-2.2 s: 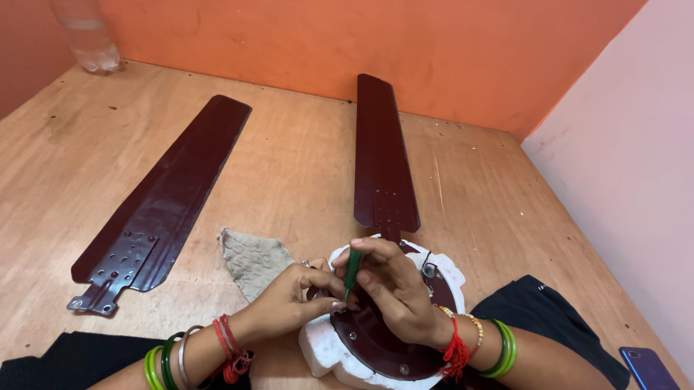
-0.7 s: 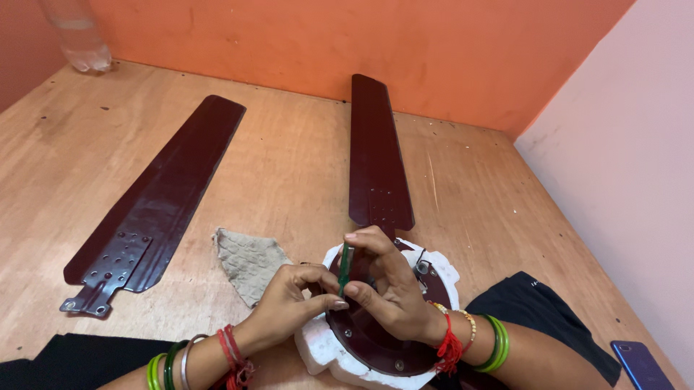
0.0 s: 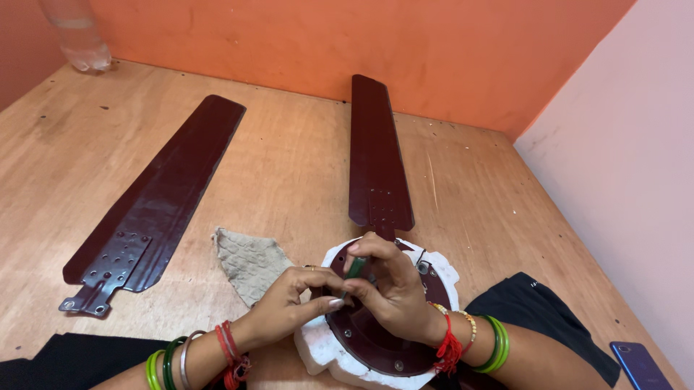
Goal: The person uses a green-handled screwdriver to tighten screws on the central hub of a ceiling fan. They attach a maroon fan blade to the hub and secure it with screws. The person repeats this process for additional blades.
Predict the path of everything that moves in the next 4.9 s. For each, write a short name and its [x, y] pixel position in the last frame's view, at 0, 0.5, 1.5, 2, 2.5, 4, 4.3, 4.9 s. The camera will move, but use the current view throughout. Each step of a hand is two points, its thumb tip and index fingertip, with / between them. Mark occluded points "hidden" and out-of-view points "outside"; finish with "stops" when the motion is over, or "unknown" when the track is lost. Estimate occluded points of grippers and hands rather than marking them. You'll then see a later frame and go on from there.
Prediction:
right hand: [346, 285]/[352, 250] [352, 278]/[348, 247] [367, 275]/[356, 235] [340, 298]/[355, 263] [344, 288]/[345, 253] [346, 283]/[344, 248] [340, 288]/[339, 249] [341, 286]/[337, 246]

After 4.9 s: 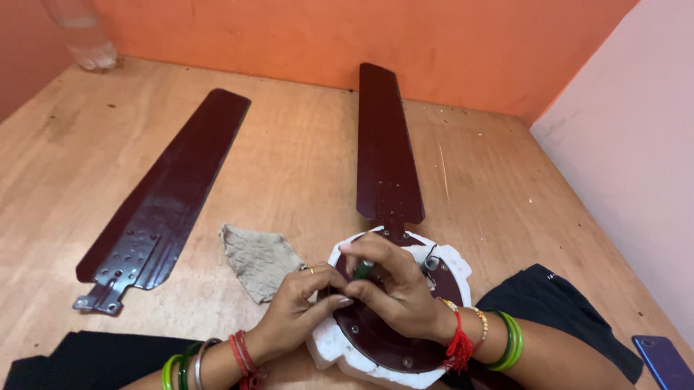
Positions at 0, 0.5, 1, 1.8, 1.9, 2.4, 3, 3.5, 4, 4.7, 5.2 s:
right hand: [346, 286]/[341, 246] [346, 290]/[351, 251] [349, 290]/[354, 254] [357, 278]/[344, 242] [348, 291]/[344, 252] [363, 277]/[353, 262] [360, 274]/[348, 252] [360, 278]/[353, 253] [362, 269]/[349, 243] [358, 285]/[342, 256] [360, 280]/[347, 265]

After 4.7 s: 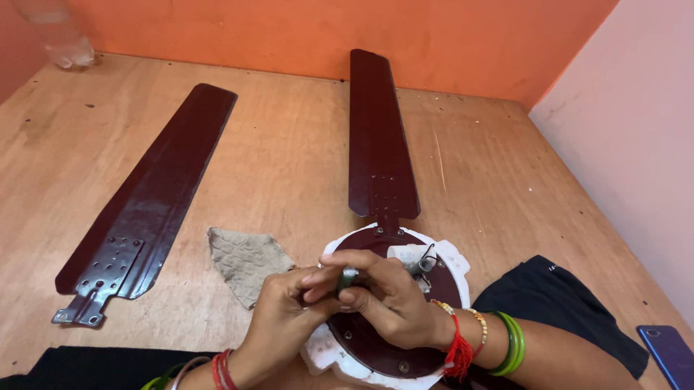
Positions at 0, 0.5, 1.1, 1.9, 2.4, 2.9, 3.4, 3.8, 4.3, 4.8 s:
green-handled screwdriver: [346, 280] [344, 286] [348, 278] [393, 321] [427, 257] [415, 255] [384, 210] [430, 213] [434, 279] [468, 239]
maroon ceiling fan hub with two blades: [393, 298] [393, 298] [393, 298] [393, 298] [384, 306] [378, 312] [369, 294] [368, 295] [369, 296] [403, 291]
white foam packing base: [386, 307] [386, 307] [386, 307] [386, 307] [377, 317] [375, 322] [368, 307] [368, 312] [367, 311] [404, 304]
left hand: [346, 301]/[321, 305] [334, 299]/[329, 308] [340, 298]/[340, 301] [332, 298]/[331, 256] [321, 344]/[326, 253] [340, 376]/[309, 296] [382, 361]/[332, 316] [263, 261]/[272, 213] [251, 249]/[257, 215] [294, 316]/[276, 280]
right hand: [343, 293]/[325, 262] [347, 286]/[332, 271] [351, 281]/[328, 255] [379, 322]/[380, 310] [421, 259]/[406, 244] [399, 252]/[385, 249] [379, 208]/[365, 214] [411, 215]/[414, 210] [432, 336]/[404, 248] [462, 265]/[444, 225]

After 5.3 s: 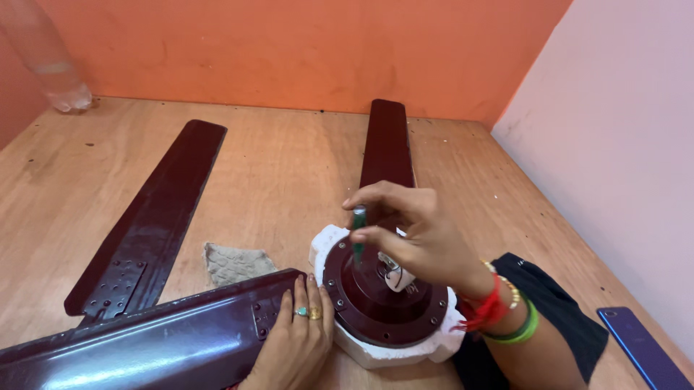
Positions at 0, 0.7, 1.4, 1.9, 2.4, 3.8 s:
green-handled screwdriver: [358, 235] [337, 245] [336, 245] [335, 247] [337, 242] [337, 248]
left hand: [322, 321]/[316, 285] [325, 318]/[316, 290] [324, 317]/[316, 288] [323, 319]/[317, 290] [336, 345]/[318, 280] [321, 326]/[326, 262]
right hand: [358, 234]/[352, 211] [331, 248]/[338, 228] [331, 248]/[336, 228] [345, 245]/[328, 235] [335, 240]/[330, 228] [340, 240]/[320, 234]

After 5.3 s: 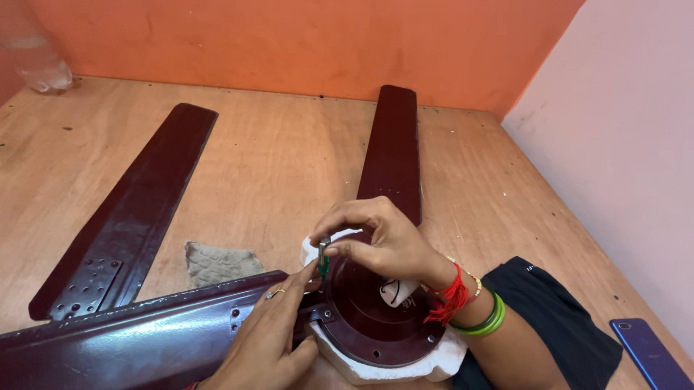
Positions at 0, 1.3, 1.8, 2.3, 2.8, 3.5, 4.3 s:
left hand: [310, 344]/[313, 259] [327, 347]/[311, 270] [318, 287]/[315, 276] [315, 292]/[314, 280] [308, 287]/[318, 276] stops

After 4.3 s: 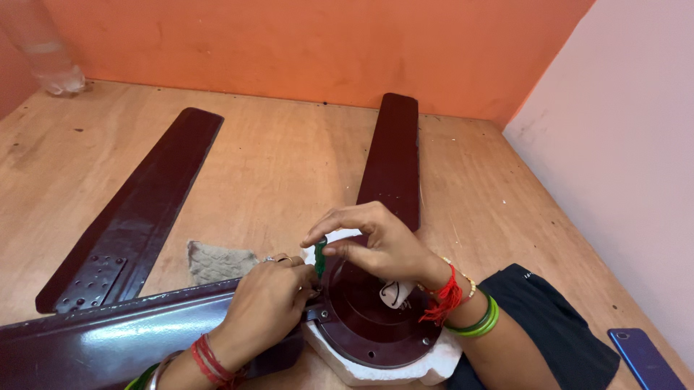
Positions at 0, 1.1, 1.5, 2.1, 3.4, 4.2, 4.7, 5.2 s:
green-handled screwdriver: [320, 258] [322, 261] [319, 259] [320, 261] [327, 258] [332, 262] [329, 265] [327, 271]
left hand: [307, 290]/[314, 282] [313, 294]/[315, 278] [313, 296]/[311, 281] [316, 292]/[313, 278] [316, 290]/[318, 283] [327, 375]/[324, 366] [330, 377]/[321, 375] [308, 327]/[307, 300]
right hand: [331, 256]/[312, 240] [333, 254]/[317, 245] [335, 247]/[312, 239] [330, 255]/[316, 243] [333, 246]/[322, 236] [328, 248]/[322, 238] [327, 256]/[323, 243] [325, 264]/[325, 247]

